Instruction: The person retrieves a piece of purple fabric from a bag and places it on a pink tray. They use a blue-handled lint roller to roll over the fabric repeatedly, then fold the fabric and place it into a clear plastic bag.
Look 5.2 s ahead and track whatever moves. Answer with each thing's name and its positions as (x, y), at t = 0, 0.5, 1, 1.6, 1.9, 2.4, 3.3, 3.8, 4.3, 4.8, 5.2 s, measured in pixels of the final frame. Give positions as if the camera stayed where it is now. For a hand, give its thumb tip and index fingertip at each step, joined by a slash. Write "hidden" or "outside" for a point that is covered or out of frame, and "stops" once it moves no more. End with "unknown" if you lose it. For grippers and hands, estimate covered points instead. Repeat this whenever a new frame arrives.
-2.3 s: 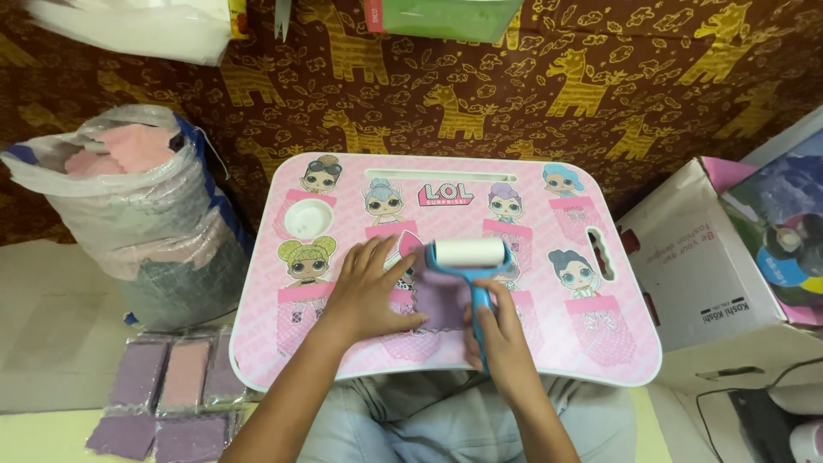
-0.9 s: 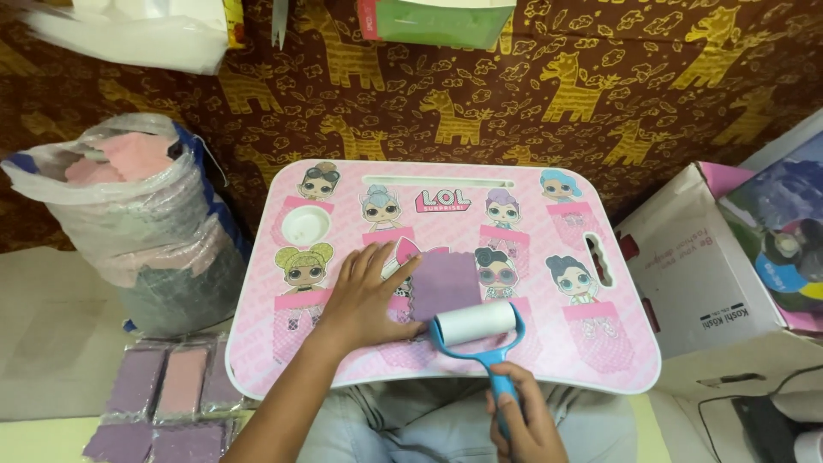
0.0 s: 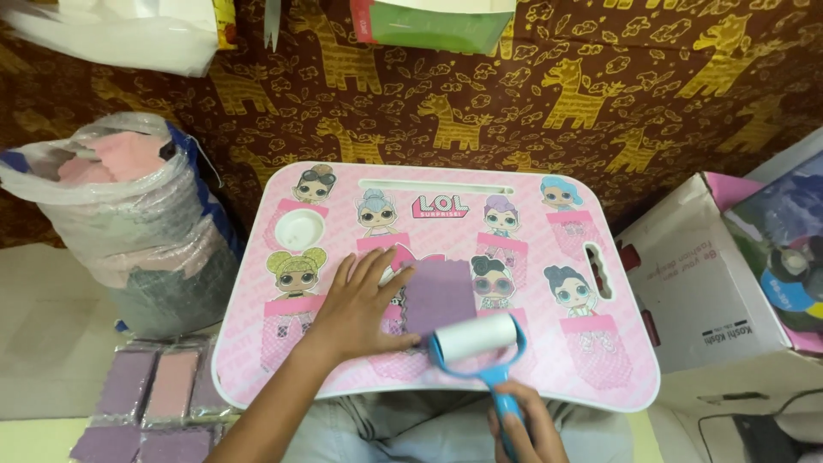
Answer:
blue-handled lint roller: (489, 373) (555, 306) (558, 292) (566, 294) (561, 295) (493, 357) (478, 363) (446, 288) (477, 356) (437, 287) (456, 324)
purple fabric piece with scalloped edges: (440, 297) (443, 316) (440, 321) (457, 287) (438, 300) (433, 292) (433, 293) (425, 305) (434, 292) (427, 313) (430, 277)
left hand: (418, 341)/(414, 267) (458, 292)/(488, 291) (469, 292)/(478, 293) (421, 286)/(417, 282) (367, 318)/(377, 310) (389, 317)/(402, 295) (375, 314)/(395, 293) (372, 313)/(396, 293) (373, 315)/(395, 292) (365, 302)/(373, 263) (373, 311)/(393, 287)
right hand: (507, 413)/(495, 389) (566, 343)/(562, 323) (562, 327)/(558, 308) (570, 328)/(568, 309) (566, 329)/(562, 311) (526, 384)/(511, 369) (498, 401)/(490, 380) (452, 322)/(448, 299) (491, 398)/(483, 374) (456, 306)/(442, 298) (476, 350)/(466, 339)

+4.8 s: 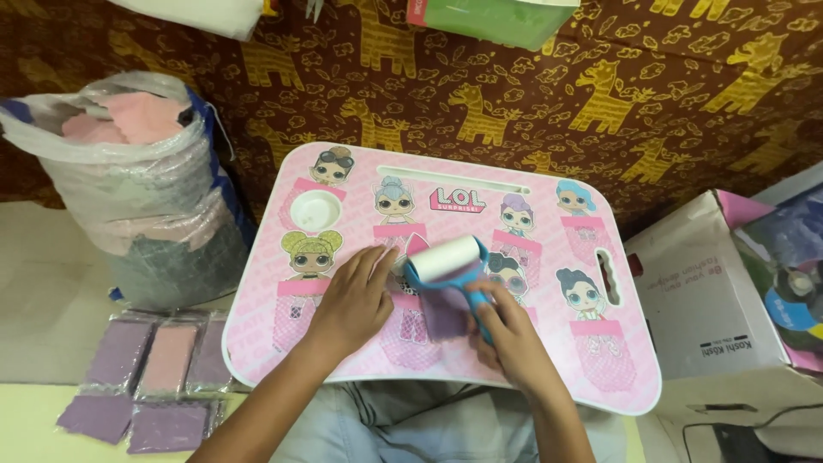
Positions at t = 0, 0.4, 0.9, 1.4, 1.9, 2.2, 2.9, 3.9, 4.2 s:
blue-handled lint roller: (460, 280) (476, 319) (478, 326) (479, 311) (478, 316) (454, 269) (481, 343) (501, 376) (525, 227)
purple fabric piece with scalloped edges: (445, 305) (450, 270) (453, 273) (449, 291) (449, 273) (442, 302) (455, 282) (456, 293) (457, 293)
left hand: (383, 290)/(395, 251) (390, 300)/(414, 276) (390, 299)/(415, 279) (390, 301)/(415, 279) (390, 298)/(410, 269) (390, 294)/(394, 252) (393, 299)/(416, 278) (393, 301)/(416, 279) (399, 297)/(421, 275)
right hand: (479, 301)/(465, 292) (496, 346)/(485, 334) (490, 362)/(482, 338) (494, 348)/(485, 326) (500, 342)/(485, 335) (473, 289)/(458, 279) (496, 377)/(485, 354) (523, 420)/(512, 396) (548, 310)/(538, 263)

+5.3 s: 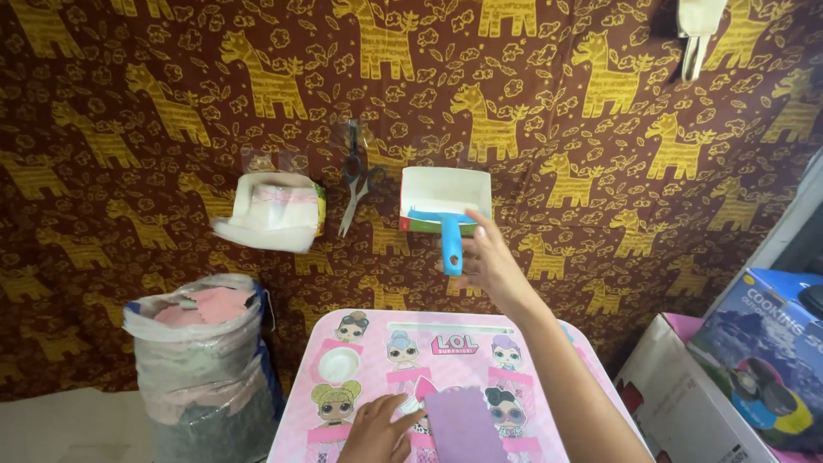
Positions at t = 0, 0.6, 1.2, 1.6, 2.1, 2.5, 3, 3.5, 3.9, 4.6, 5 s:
blue-handled lint roller: (447, 224) (447, 224) (447, 224) (447, 224) (447, 224) (447, 224) (447, 224) (447, 224) (447, 224) (449, 225) (470, 239)
purple fabric piece with scalloped edges: (463, 428) (467, 438) (463, 428) (464, 431) (468, 441) (470, 442) (469, 447) (465, 438) stops
left hand: (408, 435)/(423, 413) (430, 409)/(419, 399) (435, 391)/(434, 382) (443, 405)/(447, 396) (438, 434)/(448, 426) (434, 458)/(445, 454) outside/(443, 462) (419, 443)/(441, 423) (424, 433)/(441, 413) (418, 422)/(441, 403) (419, 423)/(439, 405)
right hand: (477, 228)/(465, 210) (478, 395)/(477, 381) (482, 410)/(477, 391) (484, 408)/(483, 399) (494, 449)/(493, 434) (496, 459)/(491, 452) outside/(495, 459) outside outside (452, 219)/(445, 207) (488, 271)/(475, 250)

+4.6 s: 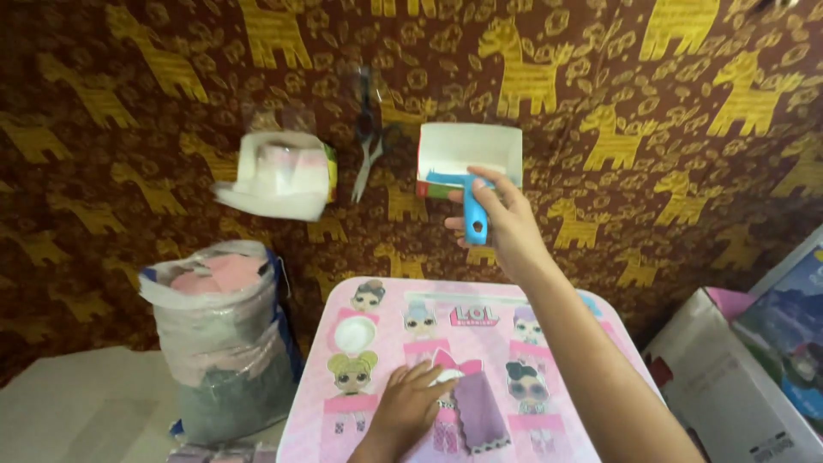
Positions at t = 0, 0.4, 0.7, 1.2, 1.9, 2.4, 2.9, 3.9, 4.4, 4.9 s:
blue-handled lint roller: (471, 189) (495, 209) (534, 354) (538, 452) (537, 429) (495, 401) (542, 457) (536, 457) (491, 402) outside
left hand: (434, 396)/(458, 378) (435, 396)/(456, 379) (436, 396)/(456, 380) (435, 403)/(453, 388) stops
right hand: (475, 184)/(467, 169) (517, 245)/(502, 220) (559, 387)/(544, 371) outside (570, 448)/(553, 438) (523, 412)/(506, 410) outside outside (521, 418)/(502, 410) outside

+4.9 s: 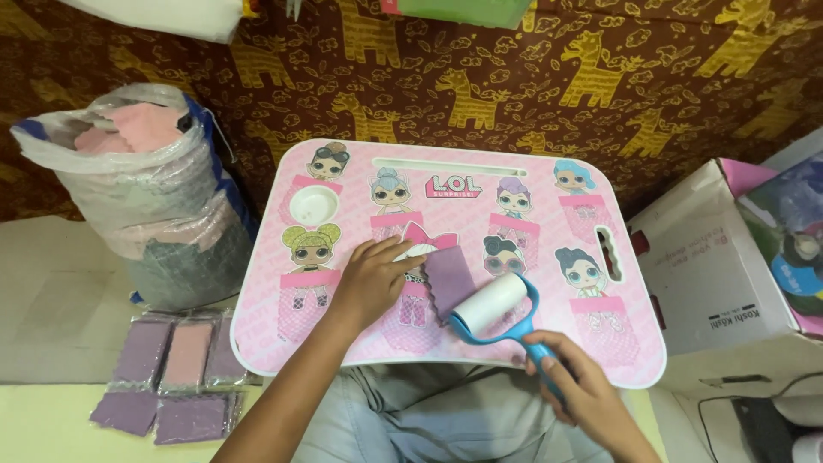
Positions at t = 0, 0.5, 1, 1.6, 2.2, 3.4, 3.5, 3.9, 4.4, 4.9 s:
blue-handled lint roller: (513, 331) (476, 261) (508, 320) (469, 281) (550, 309) (564, 306) (552, 320) (480, 320) (468, 291) (504, 331)
left hand: (401, 272)/(424, 258) (402, 272)/(420, 263) (402, 273)/(423, 259) (397, 270)/(421, 262) (439, 286)/(468, 271) (414, 301)/(439, 283) (416, 303)/(439, 284) (401, 291)/(423, 262) (399, 288)/(425, 257) (409, 292)/(430, 265)
right hand: (542, 357)/(523, 342) (484, 293)/(475, 268) (535, 351)/(517, 332) (498, 299)/(479, 290) (574, 340)/(562, 326) (587, 342)/(575, 323) (577, 356)/(564, 336) (503, 347)/(490, 336) (494, 308)/(478, 301) (524, 364)/(512, 344)

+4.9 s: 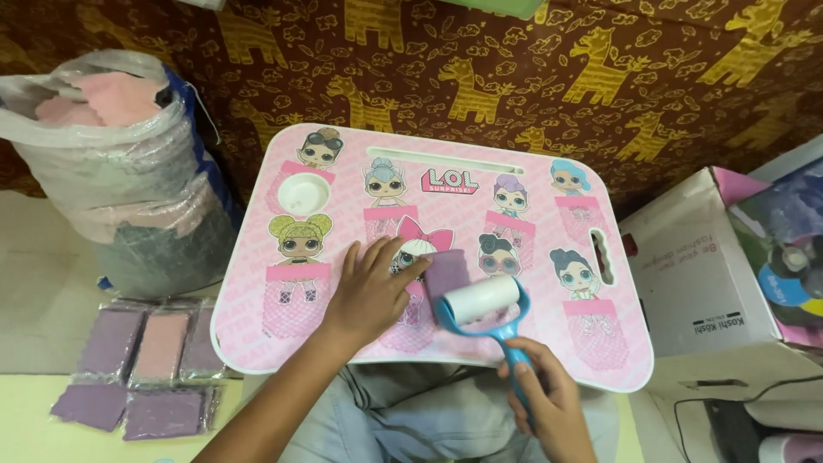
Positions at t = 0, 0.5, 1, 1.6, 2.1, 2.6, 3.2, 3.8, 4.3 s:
blue-handled lint roller: (499, 331) (476, 285) (501, 322) (485, 292) (494, 311) (483, 298) (469, 284) (506, 338) (477, 274)
purple fabric piece with scalloped edges: (447, 277) (449, 295) (446, 278) (450, 295) (449, 274) (449, 301) (453, 289) (446, 286) (447, 294)
left hand: (402, 288)/(426, 260) (395, 283)/(417, 245) (400, 288)/(424, 259) (392, 290)/(425, 257) (394, 291)/(424, 258) (394, 287)/(422, 254) (385, 281)/(414, 244) (394, 288)/(426, 259) (393, 286)/(416, 247)
right hand: (519, 365)/(507, 344) (491, 316)/(481, 299) (523, 348)/(507, 337) (510, 309)/(492, 302) (511, 342)/(497, 325) (501, 327)/(490, 314) (495, 302)/(474, 293) (529, 365)/(515, 349) (487, 308)/(479, 282)

